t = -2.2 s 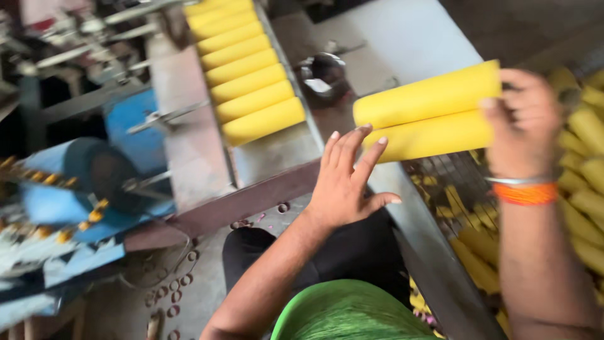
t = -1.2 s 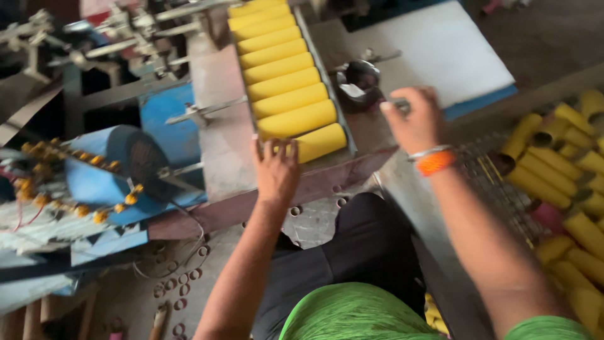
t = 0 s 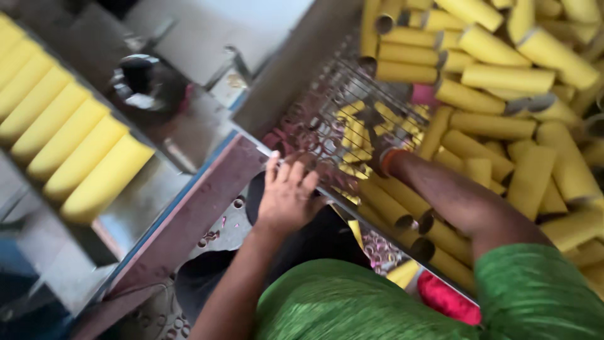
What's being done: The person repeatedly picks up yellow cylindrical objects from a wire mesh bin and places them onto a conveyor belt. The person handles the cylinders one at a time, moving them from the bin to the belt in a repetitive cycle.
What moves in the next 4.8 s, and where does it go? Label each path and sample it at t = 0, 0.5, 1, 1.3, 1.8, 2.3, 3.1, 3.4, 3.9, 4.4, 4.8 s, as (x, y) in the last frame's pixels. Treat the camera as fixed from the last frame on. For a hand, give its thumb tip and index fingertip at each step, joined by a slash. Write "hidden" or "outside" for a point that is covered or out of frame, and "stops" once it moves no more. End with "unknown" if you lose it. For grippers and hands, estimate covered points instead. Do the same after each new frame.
yellow cardboard tube: hidden (370, 150) (148, 187) (135, 201) (78, 166) stops
yellow cardboard tube: hidden (404, 166) (229, 165) (224, 165) (163, 191) (82, 154) stops
yellow cardboard tube: hidden hidden hidden hidden hidden hidden hidden (340, 118) (159, 181) (110, 209) (98, 171)
yellow cardboard tube: hidden hidden hidden hidden hidden hidden hidden (366, 143) (197, 223) (191, 174) (154, 203)
left hand: (327, 201)/(320, 169) (284, 213)/(265, 172) (166, 200)/(122, 158) (157, 207)/(115, 182) (168, 220)/(126, 193) (318, 211)/(306, 162) (322, 204)/(318, 166) (304, 206)/(289, 165) (185, 209)/(139, 157) (152, 209)/(96, 186) (170, 214)/(134, 188)
right hand: (372, 172)/(368, 149) (388, 123)/(381, 126) (213, 117)/(190, 112) (224, 118)/(206, 109) (222, 84)/(214, 56) (382, 167)/(378, 151) (368, 181)/(347, 179) (387, 100)/(366, 92) (189, 157)/(173, 153) (206, 118)/(196, 111) (202, 141)/(182, 106)

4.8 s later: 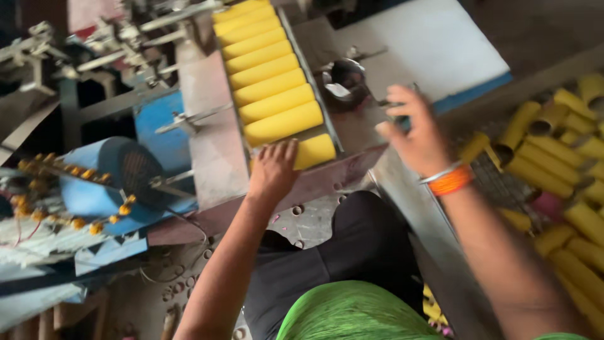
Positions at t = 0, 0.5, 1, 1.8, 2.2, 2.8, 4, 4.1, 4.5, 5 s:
yellow cardboard tube: (297, 154) (270, 84) stops
yellow cardboard tube: hidden hidden hidden (434, 159) (292, 146) (279, 105) stops
yellow cardboard tube: hidden hidden hidden (453, 197) (382, 147) (301, 160) (282, 120) stops
yellow cardboard tube: hidden hidden hidden hidden hidden hidden (523, 261) (521, 264) (513, 231) (382, 159)
yellow cardboard tube: hidden hidden hidden hidden hidden hidden (470, 271) (482, 280) (500, 257) (399, 195)
left hand: (301, 169)/(294, 135) (424, 225)/(437, 181) (426, 232)/(443, 197) (415, 195)/(415, 134) (287, 159)/(285, 132) (283, 178)/(281, 145) (433, 242)/(450, 206) (431, 243)/(451, 206) (432, 241)/(447, 206) (377, 187)/(371, 130)
right hand: (382, 128)/(394, 96) (489, 219)/(505, 204) (437, 205)/(443, 201) (499, 178)/(506, 158) (420, 129)/(424, 109) (381, 130)/(383, 111) (497, 272)/(515, 261) (516, 288)/(535, 277) (528, 248)/(525, 241) (435, 167)/(437, 132)

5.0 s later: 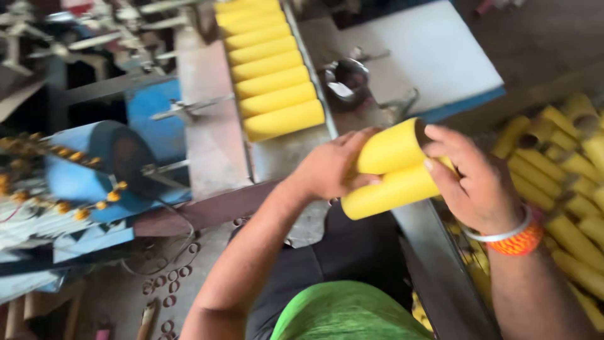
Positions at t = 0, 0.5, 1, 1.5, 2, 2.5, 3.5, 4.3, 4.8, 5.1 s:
yellow cardboard tube: (385, 151) (288, 124) (257, 68) stops
yellow cardboard tube: (398, 189) (340, 141) (298, 146) (265, 91) stops
yellow cardboard tube: hidden hidden hidden hidden hidden hidden (283, 130) (265, 100) stops
yellow cardboard tube: hidden hidden hidden hidden hidden hidden (346, 155) (272, 120) stops
left hand: (377, 180)/(372, 125) (298, 146)/(289, 119) (307, 174)/(297, 134) (419, 236)/(436, 200) (424, 241)/(443, 207) (428, 237)/(443, 199) (300, 148)/(291, 120) (405, 219)/(417, 177) (423, 241)/(442, 207) (428, 238)/(441, 200)
right hand: (435, 161)/(440, 126) (364, 119)/(361, 92) (460, 149)/(471, 128) (456, 272)/(460, 248) (426, 241)/(417, 228) (430, 222)/(410, 220) (383, 129)/(379, 117) (470, 227)/(480, 216) (451, 208)/(452, 195) (505, 194)/(500, 192)

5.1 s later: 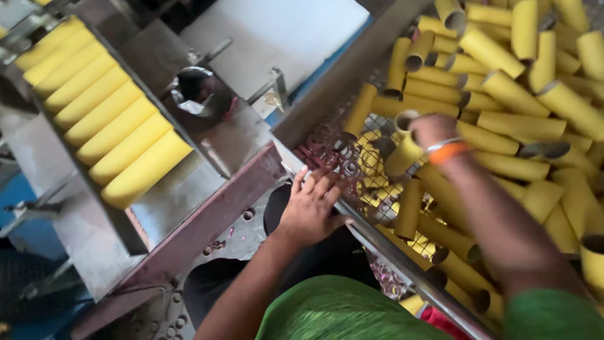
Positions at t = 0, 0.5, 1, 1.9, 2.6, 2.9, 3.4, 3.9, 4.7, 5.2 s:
yellow cardboard tube: (400, 132) (272, 179) (167, 185) (152, 177) (120, 136) stops
yellow cardboard tube: (404, 157) (310, 219) (182, 70) (188, 153) (136, 156) stops
yellow cardboard tube: hidden hidden hidden hidden hidden hidden (407, 163) (408, 170) (387, 125) (173, 159)
yellow cardboard tube: (360, 110) (360, 110) (360, 110) (360, 110) (360, 110) (360, 110) (362, 123) (368, 162) (390, 159) (186, 196)
left hand: (350, 221)/(346, 180) (277, 220)/(245, 160) (181, 212)/(148, 191) (188, 210)/(127, 186) (331, 202)/(318, 157) (366, 183)/(338, 161) (365, 183)/(344, 159) (363, 179)/(336, 164) (345, 185)/(345, 137) (181, 231)/(145, 209)
right hand: (417, 133)/(413, 132) (354, 172)/(334, 157) (204, 10)/outside (206, 111)/(189, 103) (378, 157)/(378, 148) (359, 153)/(377, 124) (366, 148)/(372, 144) (376, 192)/(383, 182) (431, 135)/(425, 127) (199, 134)/(190, 131)

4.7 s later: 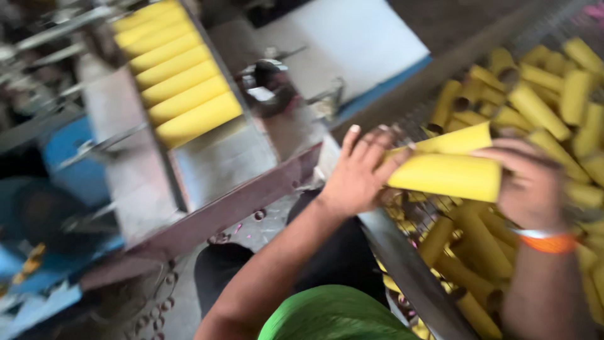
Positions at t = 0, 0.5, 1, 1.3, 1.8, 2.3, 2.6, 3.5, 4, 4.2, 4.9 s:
yellow cardboard tube: (448, 144) (235, 132) (187, 106) stops
yellow cardboard tube: (442, 177) (240, 167) (226, 157) (196, 123) stops
yellow cardboard tube: hidden hidden hidden hidden hidden hidden hidden hidden (213, 135) (205, 140) (172, 99)
yellow cardboard tube: hidden hidden hidden hidden hidden hidden hidden hidden (219, 166) (219, 159) (188, 123)
left hand: (391, 192)/(407, 145) (227, 198)/(204, 169) (207, 175)/(200, 156) (346, 193)/(349, 162) (407, 201)/(393, 181) (407, 194)/(396, 173) (408, 193)/(398, 175) outside (241, 182)/(207, 125) (218, 181)/(195, 140) (196, 179)/(172, 150)
right hand: (485, 164)/(482, 154) (266, 114)/(259, 110) (329, 118)/(325, 109) (406, 204)/(407, 195) (461, 195)/(470, 185) (433, 206)/(435, 199) (410, 226)/(398, 222) unknown

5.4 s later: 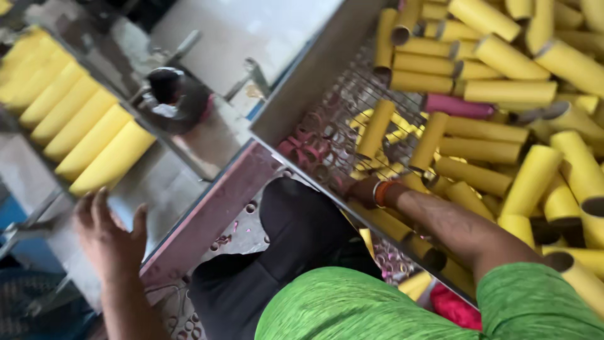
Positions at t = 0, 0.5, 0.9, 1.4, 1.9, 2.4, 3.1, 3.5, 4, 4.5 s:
yellow cardboard tube: hidden (379, 101) (183, 111) (136, 171) (93, 152) stops
yellow cardboard tube: hidden (406, 126) (210, 142) (160, 187) (129, 176) (107, 169) stops
yellow cardboard tube: hidden hidden hidden hidden hidden hidden (386, 108) (232, 147) (147, 188) (99, 179)
yellow cardboard tube: hidden hidden hidden hidden hidden hidden (411, 151) (291, 174) (174, 176) (142, 198)
left hand: (145, 206)/(106, 196) (145, 210)/(105, 194) (168, 218)/(104, 187) (172, 206)/(132, 184) (135, 206)/(98, 194) (133, 209)/(101, 200) (139, 205)/(99, 192) (179, 222)/(111, 173) (151, 211)/(125, 192) (138, 213)/(121, 200)
right hand: (365, 201)/(347, 199) (418, 99)/(409, 92) (215, 91)/(204, 75) (286, 99)/(285, 92) (404, 183)/(405, 164) (384, 179)/(367, 155) (389, 129)/(395, 112) (303, 152)/(274, 103) (182, 152)/(171, 129) (176, 168)/(160, 143)

